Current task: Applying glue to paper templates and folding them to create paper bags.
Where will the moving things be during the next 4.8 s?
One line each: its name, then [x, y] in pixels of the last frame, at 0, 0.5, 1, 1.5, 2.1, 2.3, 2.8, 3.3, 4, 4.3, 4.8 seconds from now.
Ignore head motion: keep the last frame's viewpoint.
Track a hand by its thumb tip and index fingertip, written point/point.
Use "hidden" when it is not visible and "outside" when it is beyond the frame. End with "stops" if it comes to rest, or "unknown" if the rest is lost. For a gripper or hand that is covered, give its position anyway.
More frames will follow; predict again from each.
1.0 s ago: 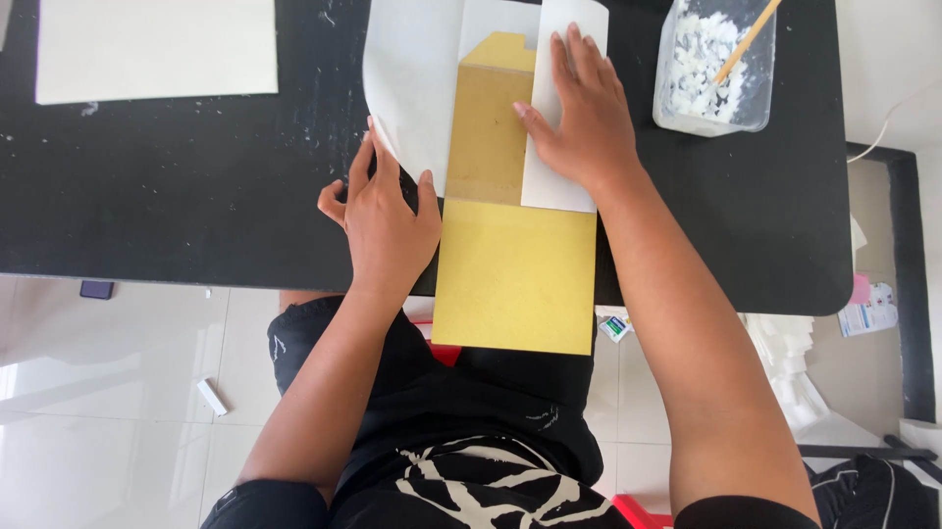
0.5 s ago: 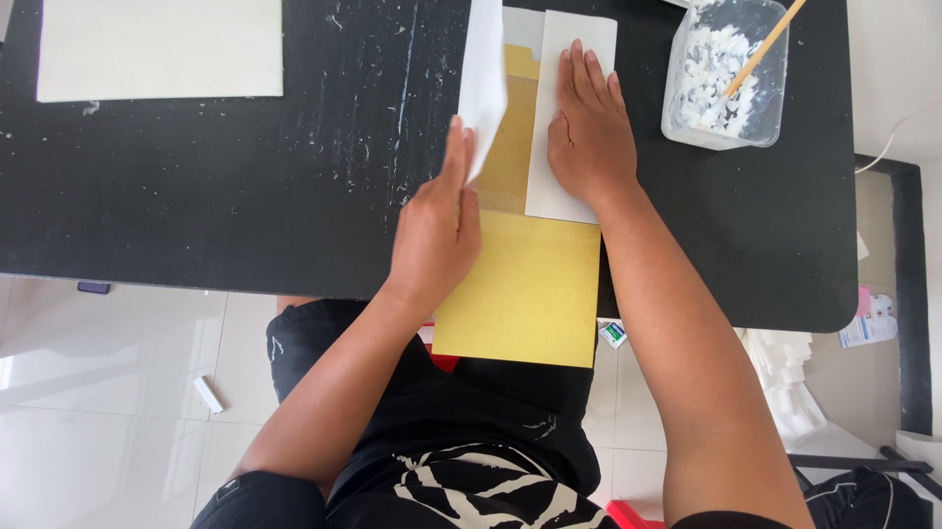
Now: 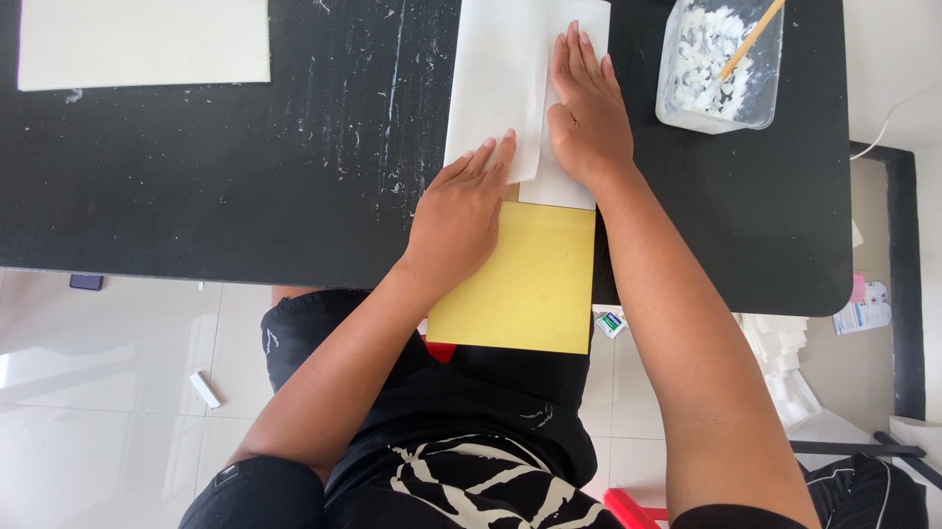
left hand: [490, 189]/[513, 140] [532, 216]/[531, 158] [532, 10]/outside outside outside [550, 8]/[546, 0] [545, 165]/[552, 95] [528, 229]/[544, 153] [519, 181]/[535, 167] [540, 61]/[546, 13] [530, 230]/[547, 154]
right hand: [569, 104]/[558, 35] [573, 101]/[560, 32] [573, 96]/[563, 33] [573, 96]/[558, 35] [570, 95]/[557, 36] [570, 97]/[557, 35] [581, 86]/[568, 29] [561, 83]/[535, 49] [555, 70]/[550, 33] [560, 71]/[558, 29] [558, 67]/[558, 29]

